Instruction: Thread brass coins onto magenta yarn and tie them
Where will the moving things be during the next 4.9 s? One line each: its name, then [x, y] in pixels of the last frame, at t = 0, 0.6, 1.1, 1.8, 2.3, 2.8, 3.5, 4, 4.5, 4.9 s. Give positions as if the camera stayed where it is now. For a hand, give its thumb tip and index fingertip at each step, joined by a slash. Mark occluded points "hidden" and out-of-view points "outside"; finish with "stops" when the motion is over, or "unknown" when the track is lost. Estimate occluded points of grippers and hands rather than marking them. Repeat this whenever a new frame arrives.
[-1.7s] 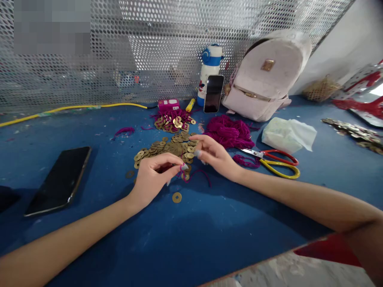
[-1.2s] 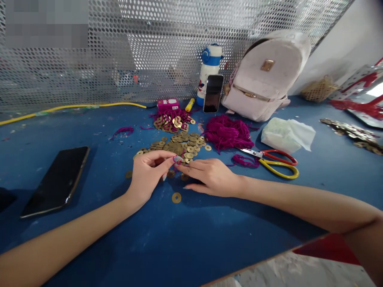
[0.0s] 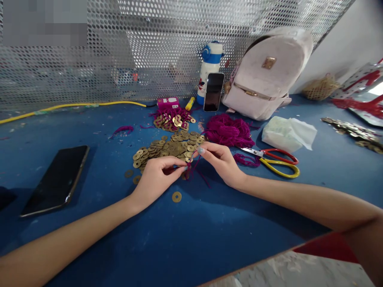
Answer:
magenta yarn strand: [190, 167] [189, 167] [190, 168] [189, 171] [189, 169] [191, 168] [184, 171] [186, 167] [189, 169] [188, 169]
left hand: [184, 167]/[189, 168] [184, 167]/[187, 167] [185, 168]/[188, 171] [186, 170]/[188, 173] [185, 169]/[190, 170] [185, 169]/[189, 169] [183, 162]/[181, 159] [185, 168]/[184, 166] [185, 168]/[186, 163] [185, 165]/[186, 168]
right hand: [198, 150]/[194, 159] [191, 163]/[187, 163] [188, 168]/[190, 166] [189, 169]/[192, 166] [189, 171]/[194, 168] [223, 137]/[227, 167] [182, 188]/[186, 187] [189, 161]/[184, 162] [204, 144]/[205, 158] [198, 145]/[199, 141]

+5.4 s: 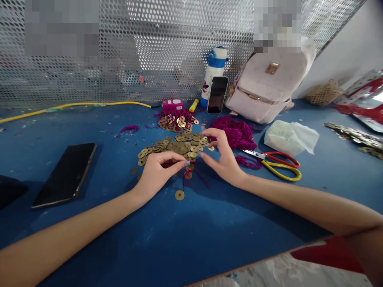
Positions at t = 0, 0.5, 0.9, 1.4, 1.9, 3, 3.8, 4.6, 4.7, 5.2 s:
magenta yarn strand: [189, 170] [188, 170] [188, 171] [188, 169] [188, 170] [197, 179] [193, 174] [181, 167] [185, 173] [194, 176]
left hand: [187, 163]/[187, 165] [186, 163]/[187, 166] [186, 164]/[186, 166] [186, 163]/[187, 166] [186, 163]/[187, 166] [193, 173]/[194, 177] [187, 163]/[188, 166] [182, 159]/[182, 159] [183, 161]/[185, 163] [187, 170]/[189, 172]
right hand: [202, 151]/[200, 135] [188, 182]/[189, 177] [192, 175]/[191, 172] [190, 175]/[188, 167] [189, 177]/[190, 175] [191, 184]/[199, 178] [208, 141]/[201, 142] [186, 190]/[178, 179] [186, 187]/[188, 187] [198, 159]/[197, 170]

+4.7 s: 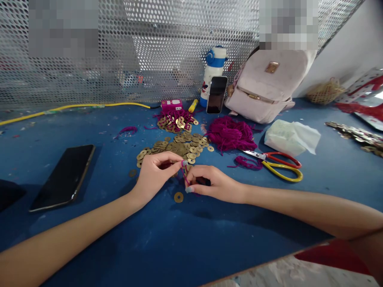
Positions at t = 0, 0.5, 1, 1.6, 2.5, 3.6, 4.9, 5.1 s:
magenta yarn strand: [185, 175] [194, 178] [194, 175] [193, 173] [195, 176] [194, 178] [192, 173] [190, 172]
left hand: [183, 163]/[184, 165] [187, 171]/[189, 173] [187, 168]/[190, 170] [187, 167]/[190, 170] [189, 171]/[191, 174] [190, 173]/[191, 178] [186, 168]/[189, 166] [185, 167]/[188, 166]
right hand: [186, 189]/[187, 189] [197, 160]/[196, 172] [199, 157]/[193, 165] [205, 151]/[203, 167] [193, 170]/[194, 169] [192, 175]/[194, 170] [198, 158]/[195, 161] [189, 171]/[190, 168]

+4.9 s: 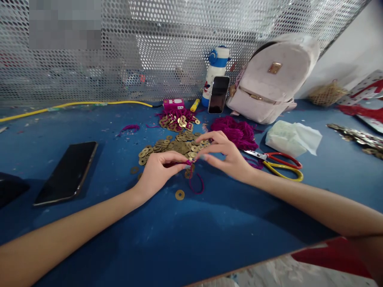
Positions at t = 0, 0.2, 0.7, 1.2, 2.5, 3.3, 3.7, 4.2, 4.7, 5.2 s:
left hand: [187, 166]/[190, 164] [186, 165]/[189, 164] [188, 167]/[191, 166] [192, 173]/[194, 174] [187, 165]/[184, 163] [190, 166]/[190, 168] [188, 165]/[187, 166] [188, 164]/[186, 166] [196, 179]/[193, 183] [191, 169]/[191, 172]
right hand: [200, 157]/[196, 159] [190, 169]/[191, 167] [187, 174]/[186, 171] [186, 183]/[188, 179] [204, 156]/[206, 171] [207, 149]/[202, 146] [189, 174]/[186, 171] [192, 171]/[189, 178] [193, 167]/[195, 171] [192, 169]/[192, 176]

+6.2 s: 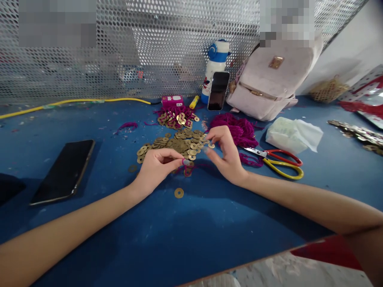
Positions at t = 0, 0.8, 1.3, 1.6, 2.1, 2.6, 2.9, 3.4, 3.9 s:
magenta yarn strand: [187, 165] [186, 172] [194, 164] [194, 162] [193, 166] [193, 170] [193, 168] [193, 165] [190, 168]
left hand: [188, 161]/[185, 163] [187, 163]/[187, 166] [187, 163]/[193, 167] [188, 164]/[192, 167] [186, 164]/[190, 166] [190, 166]/[191, 170] [188, 165]/[193, 168] stops
right hand: [205, 147]/[204, 142] [186, 185]/[190, 192] [200, 152]/[199, 165] [200, 149]/[197, 160] [192, 161]/[191, 161] [189, 171]/[194, 166] [188, 170]/[194, 166] [217, 137]/[223, 152] [187, 173]/[190, 170]

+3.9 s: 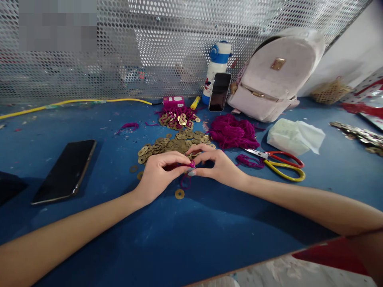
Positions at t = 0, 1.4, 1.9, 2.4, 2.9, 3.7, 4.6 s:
magenta yarn strand: [191, 169] [191, 173] [191, 171] [190, 170] [189, 170] [196, 180] [201, 180]
left hand: [190, 167]/[193, 168] [192, 169]/[184, 167] [193, 171]/[185, 173] [191, 165]/[193, 168] [189, 163]/[191, 165] [196, 181]/[196, 186] [194, 174]/[194, 179]
right hand: [188, 174]/[190, 171] [205, 146]/[209, 161] [207, 142]/[219, 158] [208, 138]/[214, 132] [189, 175]/[186, 173] [198, 169]/[196, 174] [199, 169]/[202, 176]

